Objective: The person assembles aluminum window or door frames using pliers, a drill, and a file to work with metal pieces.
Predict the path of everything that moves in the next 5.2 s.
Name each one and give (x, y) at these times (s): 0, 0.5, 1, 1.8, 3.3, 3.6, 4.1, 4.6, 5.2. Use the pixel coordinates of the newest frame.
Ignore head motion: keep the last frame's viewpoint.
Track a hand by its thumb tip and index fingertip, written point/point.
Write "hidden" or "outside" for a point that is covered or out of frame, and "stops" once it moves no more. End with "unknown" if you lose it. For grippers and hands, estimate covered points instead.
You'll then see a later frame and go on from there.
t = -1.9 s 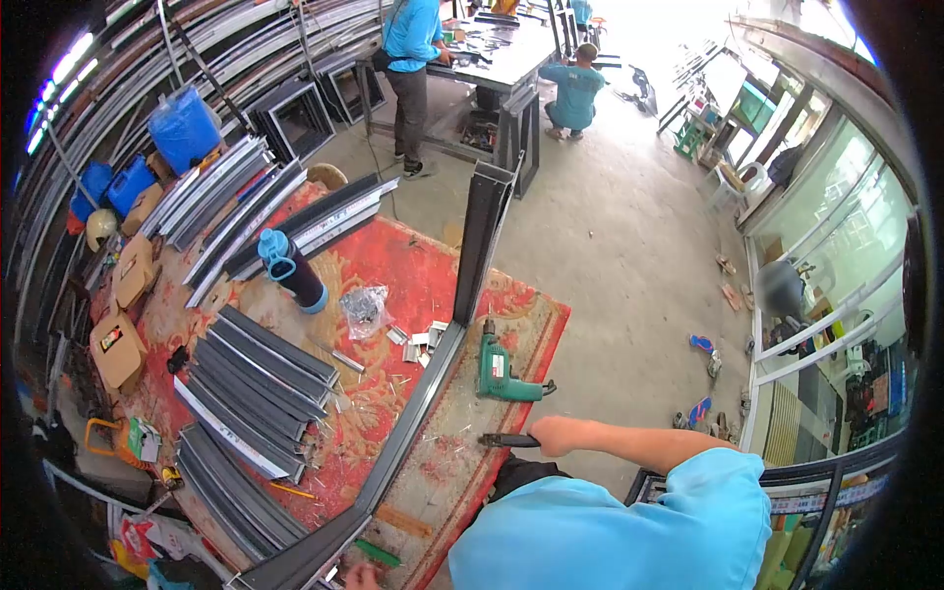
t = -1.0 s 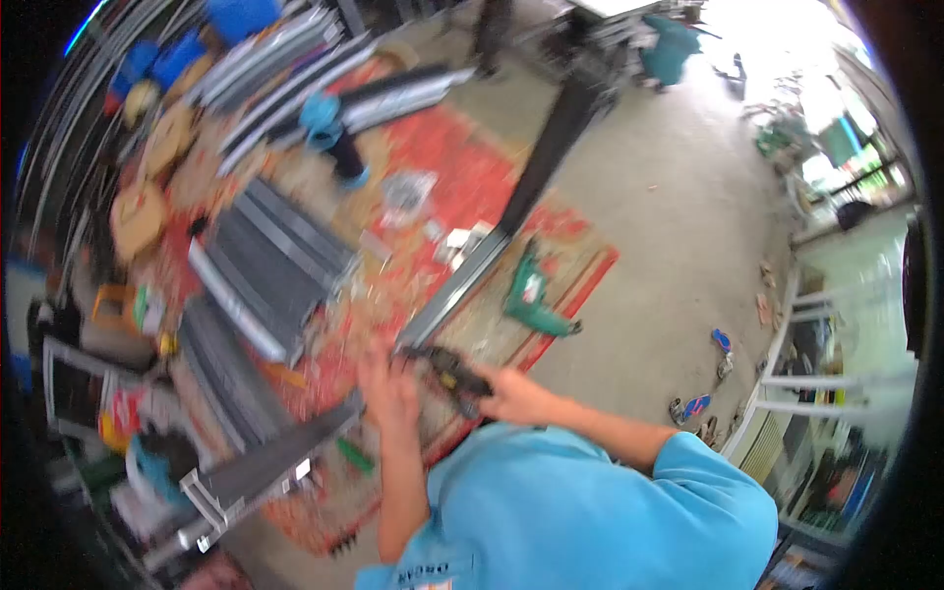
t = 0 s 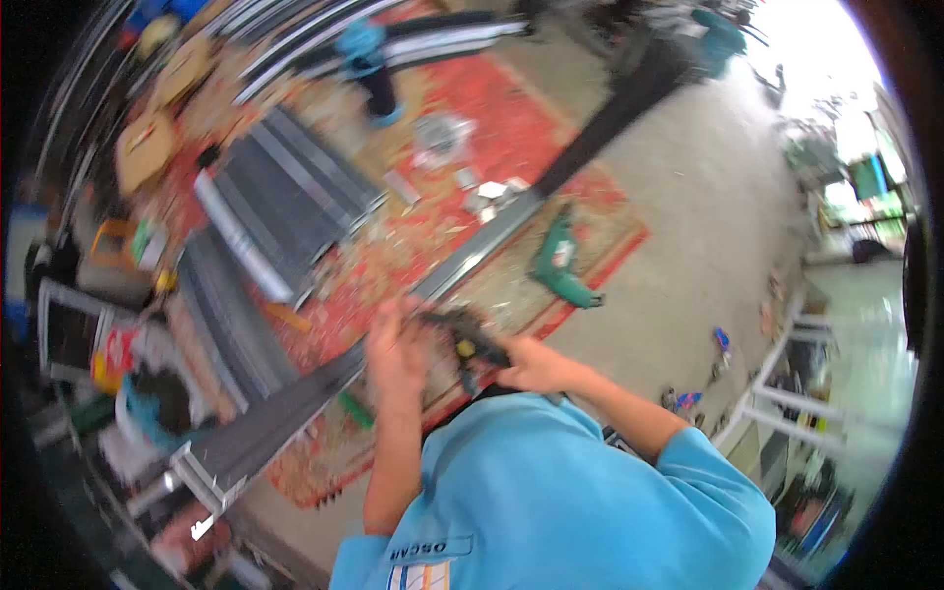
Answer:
black hand rivet pliers: (475, 342) (464, 353) (466, 372) (437, 360) (404, 371) stops
U-shaped dark aluminum frame: (460, 265) (460, 265) (460, 265) (445, 280) stops
left hand: (387, 306)/(398, 302) (380, 315)/(389, 314) (392, 330)/(407, 333) (358, 411)/(335, 390) (357, 367)/(347, 348) stops
right hand: (502, 378)/(479, 357) (491, 389)/(473, 365) (488, 404)/(469, 374) (419, 357)/(427, 363) (377, 374)/(403, 377) (401, 373)/(416, 372) (387, 369)/(399, 385) (384, 378)/(405, 385) (396, 367)/(403, 381)

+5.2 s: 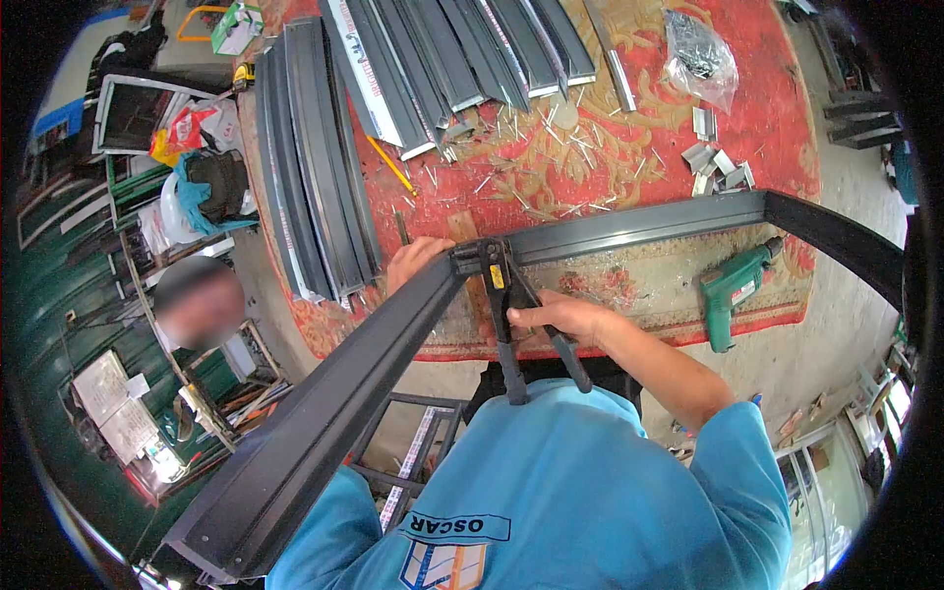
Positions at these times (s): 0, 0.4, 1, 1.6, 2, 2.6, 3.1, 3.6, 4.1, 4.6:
black hand rivet pliers: (510, 302) (507, 303) (561, 174) (545, 175) stops
green electric drill: (733, 283) (733, 283) (733, 283) (738, 284) (752, 291) (582, 294) (562, 276) (559, 265) stops
U-shaped dark aluminum frame: (614, 227) (617, 230) (619, 230) (649, 237) (627, 237) (613, 229) (602, 227) (599, 223) stops
left hand: (452, 271)/(449, 244) (453, 275)/(451, 248) (460, 281)/(448, 243) (465, 291)/(450, 250) (460, 290)/(448, 246) (455, 274)/(452, 248) (453, 267)/(450, 248) stops
right hand: (503, 311)/(498, 321) (482, 303)/(494, 320) (551, 197)/(557, 165) (714, 313)/(770, 291) (722, 318)/(768, 300) (607, 303)/(603, 277) (576, 272)/(575, 265) (571, 261)/(570, 253) (566, 268)/(565, 250) (568, 279)/(563, 248)

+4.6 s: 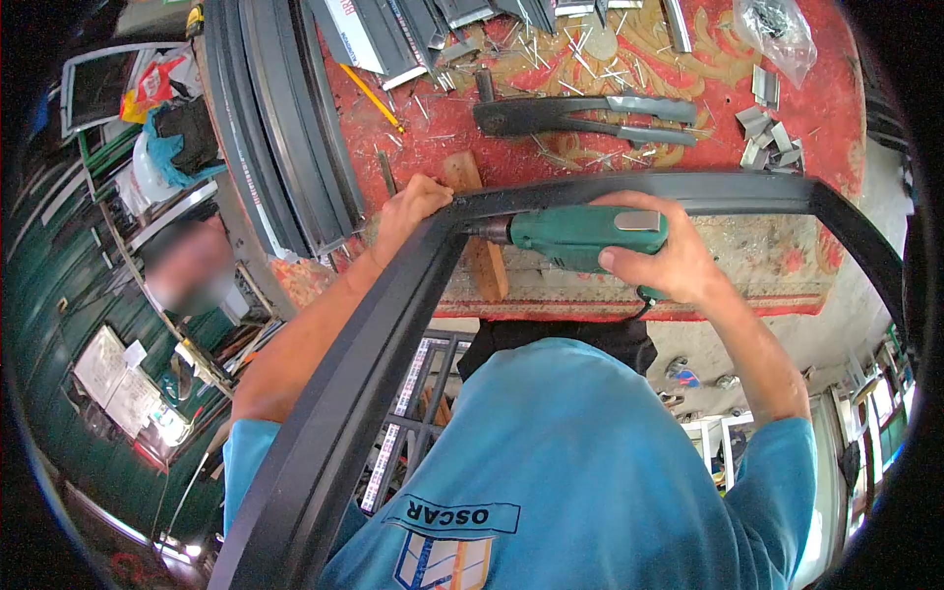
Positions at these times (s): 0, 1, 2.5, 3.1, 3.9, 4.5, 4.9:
black hand rivet pliers: (569, 114) (569, 114) (569, 114) (578, 104) (692, 393) (662, 412) (624, 382)
green electric drill: (583, 236) (576, 234) (767, 287) stops
U-shaped dark aluminum frame: (634, 187) (639, 185) (646, 185) (657, 182) stops
left hand: (454, 220)/(449, 197) (453, 220)/(445, 196) (452, 230)/(443, 191) (408, 176)/(413, 141) (488, 88)/(486, 72) (364, 162)/(360, 158) (423, 346)/(428, 322)
right hand: (601, 261)/(595, 216) (596, 254)/(595, 222) (726, 287)/(783, 270) (607, 125)/(600, 81) (657, 451)/(690, 439) (653, 461)/(666, 436) (634, 448)/(639, 418)

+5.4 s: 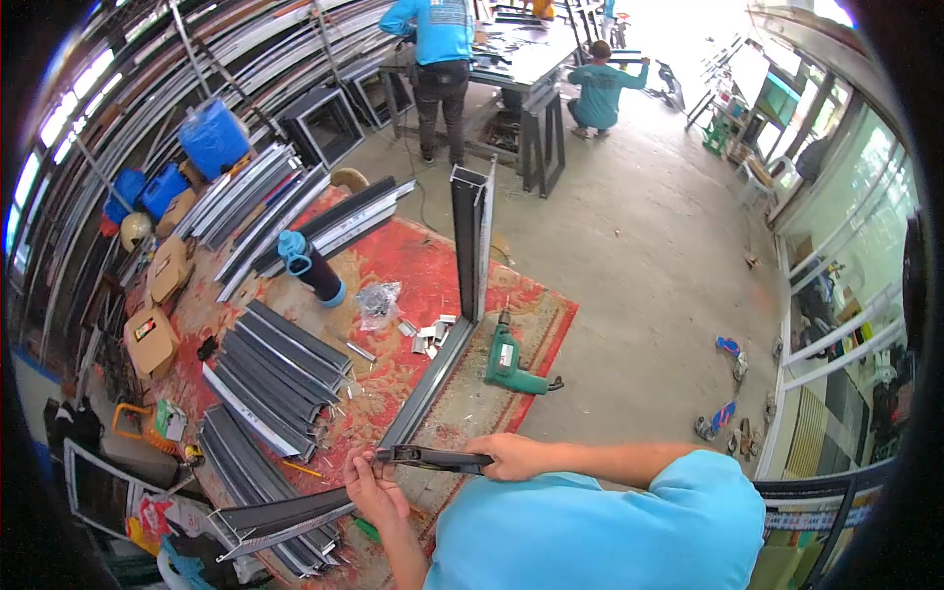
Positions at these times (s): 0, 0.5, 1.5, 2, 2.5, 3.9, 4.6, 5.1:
black hand rivet pliers: (445, 460) (443, 463) (430, 448) (434, 461) (423, 461) (406, 484) stops
U-shaped dark aluminum frame: (420, 401) (420, 401) (420, 401) (420, 401) (420, 401) (428, 418) stops
right hand: (487, 473)/(463, 461) (485, 472)/(456, 462) (466, 475)/(427, 452) (463, 485)/(433, 464) (427, 485)/(418, 462) (387, 479)/(406, 487) (389, 483)/(404, 482) (394, 483)/(399, 476)

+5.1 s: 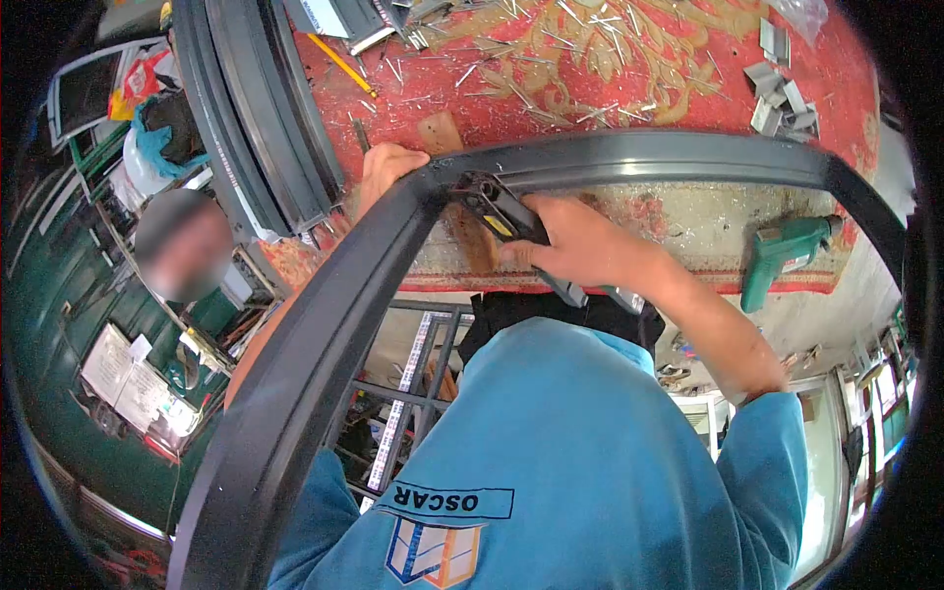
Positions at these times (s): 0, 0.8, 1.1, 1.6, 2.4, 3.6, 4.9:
black hand rivet pliers: (528, 236) (515, 263) (515, 259) (517, 251) (520, 249) (512, 251) (532, 250)
right hand: (504, 254)/(518, 220) (499, 267)/(521, 236) (530, 282)/(518, 252) (488, 270)/(513, 278) (501, 272)/(524, 280) (474, 271)/(506, 292) (537, 283)/(541, 279)

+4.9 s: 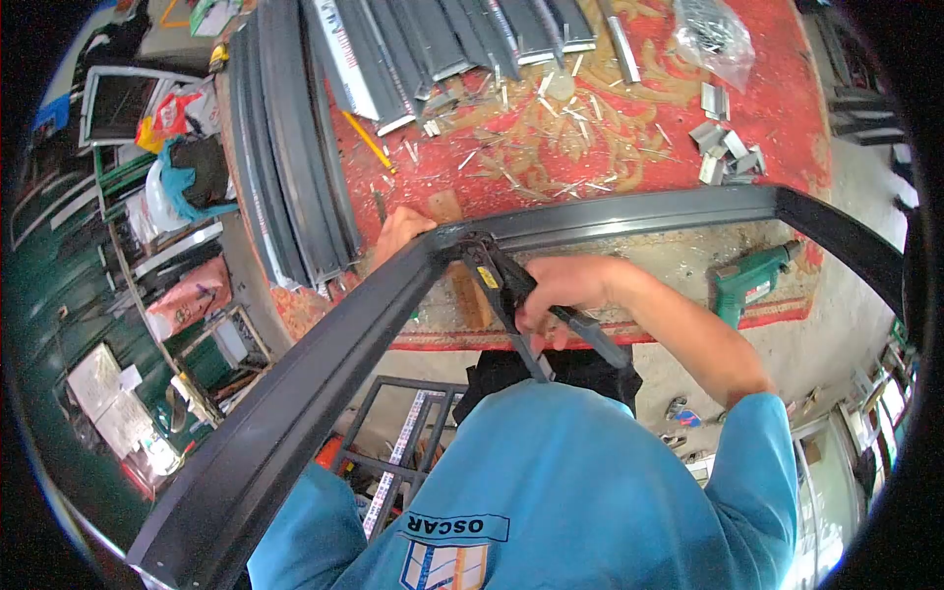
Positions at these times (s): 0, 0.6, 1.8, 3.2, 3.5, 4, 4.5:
black hand rivet pliers: (516, 295) (563, 255) (559, 197) hidden hidden hidden hidden
U-shaped dark aluminum frame: (615, 215) (619, 209) (624, 276) (631, 145) (639, 145) (637, 151) (637, 156)
aluminum profile with white label strip: hidden hidden (201, 231) (204, 195) (207, 196) (199, 256) (159, 424)
left hand: (440, 251)/(434, 230) (450, 265)/(431, 240) (431, 319)/(400, 279) (271, 240)/(257, 238) (254, 243)/(248, 242) (260, 262)/(278, 258) (286, 395)/(262, 375)
right hand: (521, 323)/(525, 323) (541, 287)/(568, 261) (849, 240)/(858, 229) (862, 196)/(868, 190) (863, 201)/(868, 197) (862, 202)/(867, 195) (864, 218)/(870, 218)

